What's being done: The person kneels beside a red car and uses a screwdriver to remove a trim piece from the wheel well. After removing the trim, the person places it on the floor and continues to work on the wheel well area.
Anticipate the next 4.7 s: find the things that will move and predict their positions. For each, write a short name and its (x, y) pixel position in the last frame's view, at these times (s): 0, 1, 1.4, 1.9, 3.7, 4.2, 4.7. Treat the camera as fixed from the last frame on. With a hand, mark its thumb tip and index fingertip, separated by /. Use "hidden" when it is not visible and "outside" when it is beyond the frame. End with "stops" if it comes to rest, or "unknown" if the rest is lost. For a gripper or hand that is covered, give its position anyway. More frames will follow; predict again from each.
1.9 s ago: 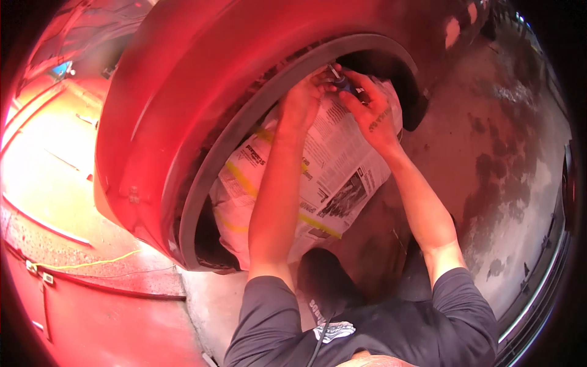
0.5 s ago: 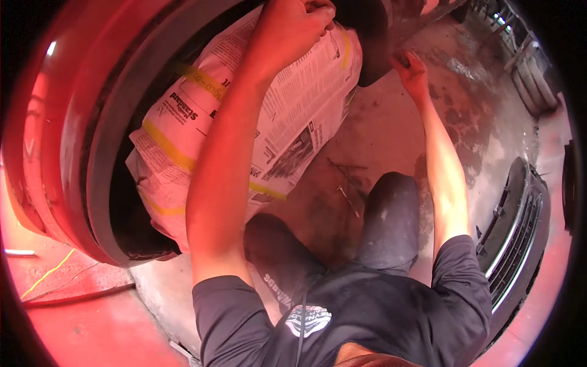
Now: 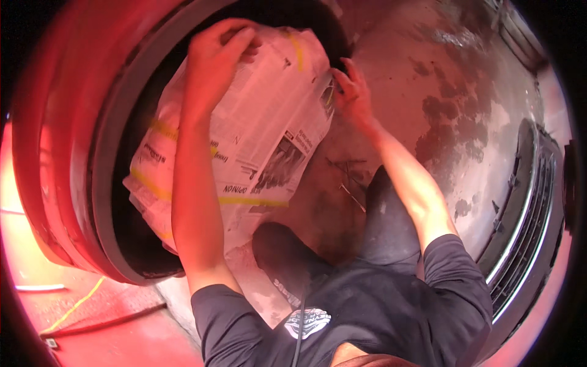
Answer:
curved black wheel arch trim: (133, 73) (133, 73) (133, 73) (128, 106) (110, 181) stops
blue-handled pliers: (338, 83) (352, 70) (362, 47) outside outside (336, 132) (341, 184)
left hand: (251, 30)/(258, 27) (234, 36)/(245, 33) (214, 52)/(225, 48) (182, 15)/(199, 26) (221, 21)/(231, 46) unknown
right hand: (343, 85)/(338, 68) (343, 81)/(345, 56) (349, 49)/(351, 35) outside outside (347, 134)/(348, 119) (356, 182)/(355, 169)

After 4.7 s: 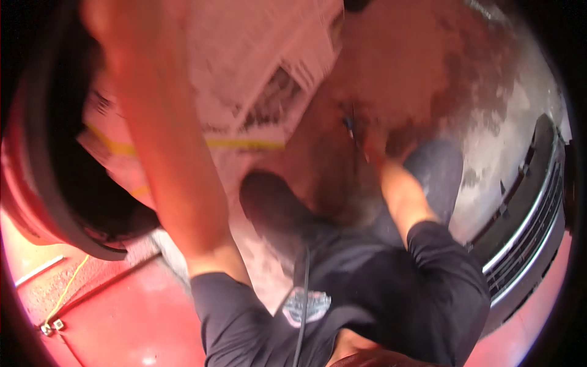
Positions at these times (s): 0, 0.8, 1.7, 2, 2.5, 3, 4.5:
curved black wheel arch trim: (37, 110) (118, 25) (108, 36) (83, 61) (73, 87) (129, 75) outside

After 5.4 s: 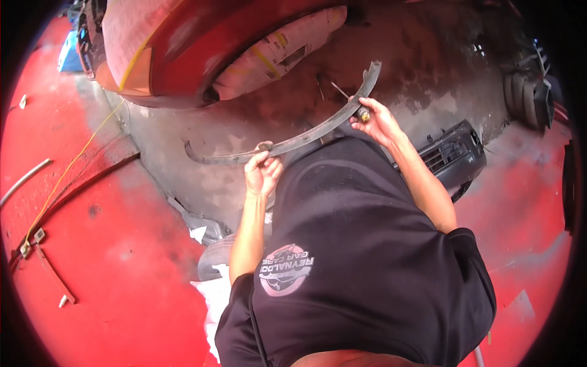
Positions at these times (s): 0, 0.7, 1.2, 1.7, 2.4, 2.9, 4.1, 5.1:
curved black wheel arch trim: (289, 146) (279, 145) (278, 147) (284, 142) (288, 138) (300, 133) (261, 152) (300, 272)
long screwdriver: (352, 102) (359, 96) (351, 96) (352, 94) (358, 98) (356, 99) (334, 114) (331, 95)
left hand: (263, 153)/(269, 144) (265, 152)/(271, 140) (262, 153)/(266, 144) (242, 152)/(253, 148) (250, 144)/(261, 142) (268, 139)/(276, 138) (275, 142)/(283, 146) (313, 235)/(322, 235)
right hand: (363, 100)/(352, 100) (371, 91)/(359, 92) (364, 90)/(354, 92) (365, 87)/(356, 92) (369, 91)/(361, 94) (368, 89)/(360, 96) (337, 98)/(345, 107) (339, 91)/(333, 93)

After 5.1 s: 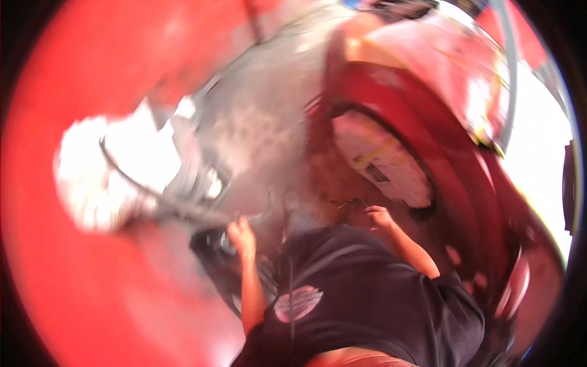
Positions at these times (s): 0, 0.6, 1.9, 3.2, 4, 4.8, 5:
curved black wheel arch trim: (197, 213) (252, 146) (298, 142) (243, 127) (234, 93) (202, 69) (199, 69)
long screwdriver: (362, 209) (361, 222) hidden (291, 138) (281, 94) (236, 56) (232, 52)
left hand: (244, 218)/(243, 228) (254, 145)/(255, 146) (289, 127)/(295, 128) (243, 123)/(241, 132) (237, 82)/(236, 89) (203, 61)/(200, 66) (200, 61)/(197, 65)
right hand: (368, 214)/(364, 211) (360, 234)/(362, 226) (379, 244)/(377, 241) (297, 166)/(294, 156) (291, 106)/(286, 103) (241, 58)/(240, 59) (239, 54)/(236, 54)

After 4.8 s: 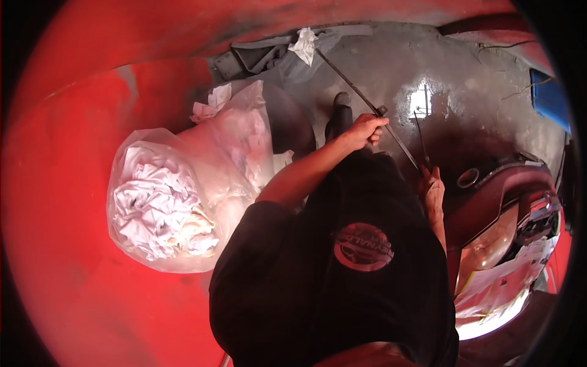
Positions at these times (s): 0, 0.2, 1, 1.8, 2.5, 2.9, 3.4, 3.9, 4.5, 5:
curved black wheel arch trim: (376, 112) (373, 107) (345, 75) (321, 52) (332, 37) (332, 28) (336, 26) stops
long screwdriver: (424, 149) (427, 138) (407, 74) (380, 59) (423, 57) (404, 82) (409, 79) (407, 73) (403, 75) (405, 80)
left hand: (389, 122)/(380, 128) (386, 112)/(376, 117) (363, 71)/(361, 80) (333, 50)/(333, 53) (343, 30)/(344, 38) (343, 19)/(345, 26) (351, 17)/(354, 23) (352, 16)/(355, 21) (351, 38)/(353, 33) (378, 33)/(378, 31)
right hand: (425, 178)/(423, 168) (428, 170)/(427, 157) (427, 96)/(421, 91) (401, 79)/(398, 79) (431, 78)/(424, 69) (415, 99)/(410, 92) (420, 100)/(415, 90) (419, 92)/(412, 84) (418, 95)/(410, 87) (417, 101)/(411, 92)

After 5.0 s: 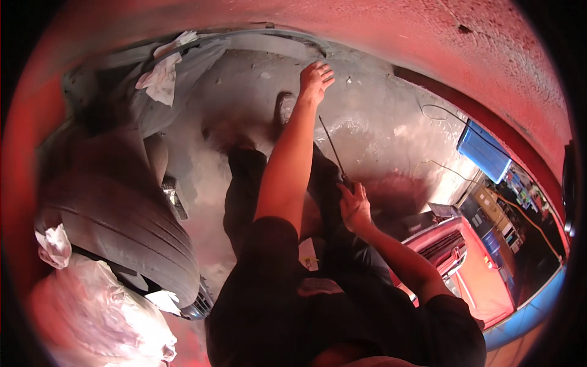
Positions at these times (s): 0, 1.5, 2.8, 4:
long screwdriver: (338, 161) (341, 236) (314, 254) (276, 300)
left hand: (321, 68)/(320, 61) (187, 194)/(196, 183) (247, 121)/(252, 123) (344, 240)/(341, 230)
right hand: (345, 200)/(342, 184) (334, 252)/(333, 242) (311, 271)/(312, 263) (269, 301)/(267, 297)

